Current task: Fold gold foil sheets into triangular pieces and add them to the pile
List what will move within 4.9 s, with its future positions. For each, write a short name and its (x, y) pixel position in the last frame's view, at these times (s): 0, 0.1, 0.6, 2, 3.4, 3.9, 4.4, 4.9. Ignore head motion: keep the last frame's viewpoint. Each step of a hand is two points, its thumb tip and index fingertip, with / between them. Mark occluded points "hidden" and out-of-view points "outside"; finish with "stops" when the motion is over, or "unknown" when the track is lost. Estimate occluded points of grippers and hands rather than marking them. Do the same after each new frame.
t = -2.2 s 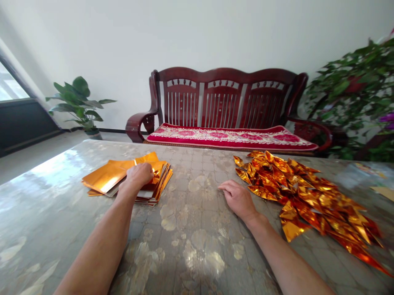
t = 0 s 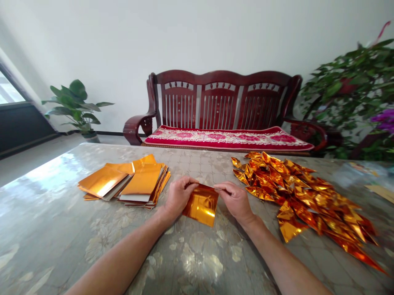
gold foil sheet: (201, 204) (204, 196) (204, 183) stops
left hand: (196, 184)/(198, 186) (196, 184)/(199, 186) (197, 190)/(198, 192) (196, 193)/(192, 195) (197, 194)/(194, 194) (196, 195)/(194, 196) (196, 193)/(192, 195) (198, 192)/(190, 195)
right hand: (219, 188)/(214, 188) (223, 186)/(217, 187) (218, 195)/(214, 194) (214, 195)/(214, 199) (216, 193)/(216, 196) stops

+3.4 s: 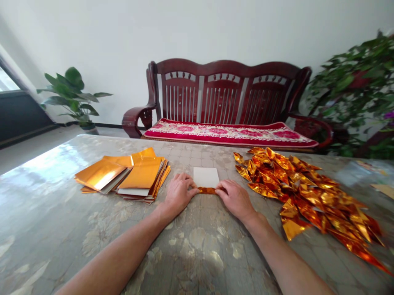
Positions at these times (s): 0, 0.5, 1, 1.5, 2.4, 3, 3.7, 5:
left hand: (198, 189)/(195, 189) (197, 190)/(195, 191) (197, 188)/(192, 190) (199, 188)/(191, 190) (202, 200)/(206, 198) (197, 201)/(198, 199) (205, 201)/(205, 204) (200, 196)/(207, 185)
right hand: (217, 189)/(218, 192) (217, 189)/(218, 193) (219, 188)/(220, 192) (219, 188)/(220, 192) (212, 193)/(210, 192) (229, 190)/(221, 189) (222, 186)/(221, 185) (217, 188)/(214, 189)

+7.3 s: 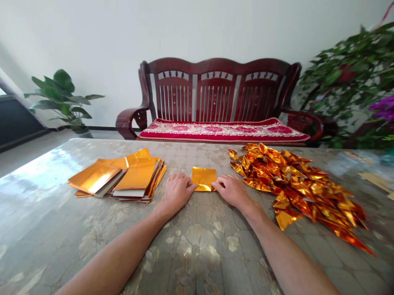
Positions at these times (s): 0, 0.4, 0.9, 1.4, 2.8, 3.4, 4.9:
left hand: (195, 185)/(190, 189) (195, 184)/(189, 189) (197, 185)/(189, 187) (196, 188)/(190, 187) (193, 200)/(195, 199) (202, 203)/(205, 203) (203, 193)/(200, 196)
right hand: (214, 182)/(219, 189) (213, 182)/(219, 189) (212, 183)/(220, 189) (213, 184)/(220, 189) (225, 180)/(226, 181) (220, 180)/(221, 181) (210, 189)/(212, 192)

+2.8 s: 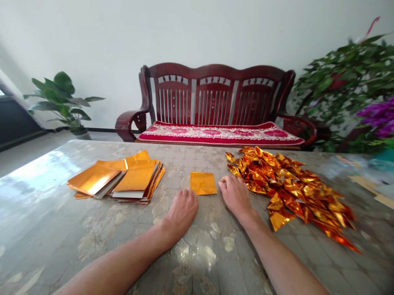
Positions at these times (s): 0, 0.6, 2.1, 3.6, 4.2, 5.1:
left hand: (190, 202)/(193, 201) (200, 204)/(202, 204) (200, 195)/(197, 198) (195, 186)/(193, 187) (196, 188)/(194, 187) (199, 201)/(203, 197)
right hand: (222, 182)/(223, 183) (217, 182)/(218, 183) (207, 191)/(209, 194) (210, 186)/(211, 188) (210, 187)/(212, 188) (209, 186)/(212, 174)

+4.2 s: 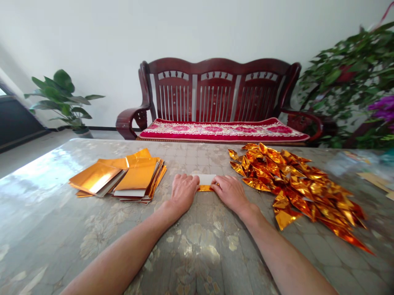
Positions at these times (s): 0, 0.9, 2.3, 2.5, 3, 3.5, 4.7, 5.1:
gold foil sheet: (205, 183) (203, 181) (206, 190) (207, 190) (204, 188) (206, 189) (206, 188) (206, 192)
left hand: (198, 186)/(196, 185) (202, 199)/(206, 195) (198, 191)/(202, 186) (198, 191)/(201, 183) (203, 197)/(202, 182) (202, 196)/(203, 180) (200, 199)/(203, 199) (200, 195)/(202, 193)
right hand: (213, 185)/(215, 186) (211, 184)/(215, 172) (219, 189)/(209, 191) (217, 190)/(206, 193) (214, 191)/(203, 193) (215, 191)/(203, 190) (214, 189)/(207, 189) (210, 198)/(208, 191)

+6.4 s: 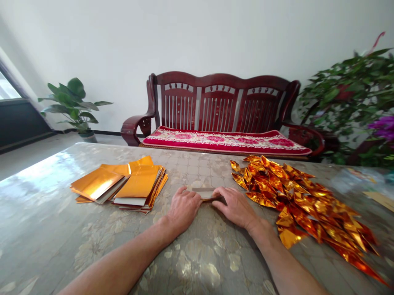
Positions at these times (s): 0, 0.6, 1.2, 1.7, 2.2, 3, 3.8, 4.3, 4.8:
left hand: (201, 199)/(198, 204) (200, 197)/(194, 200) (197, 195)/(192, 199) (196, 194)/(191, 198) (197, 192)/(191, 197) (196, 192)/(191, 196) (199, 196)/(201, 195) (204, 206)/(211, 201) (204, 207)/(210, 201)
right hand: (215, 202)/(214, 198) (215, 194)/(215, 198) (214, 193)/(214, 197) (215, 192)/(215, 196) (215, 193)/(216, 197) (216, 193)/(217, 196) (217, 194)/(218, 197) stops

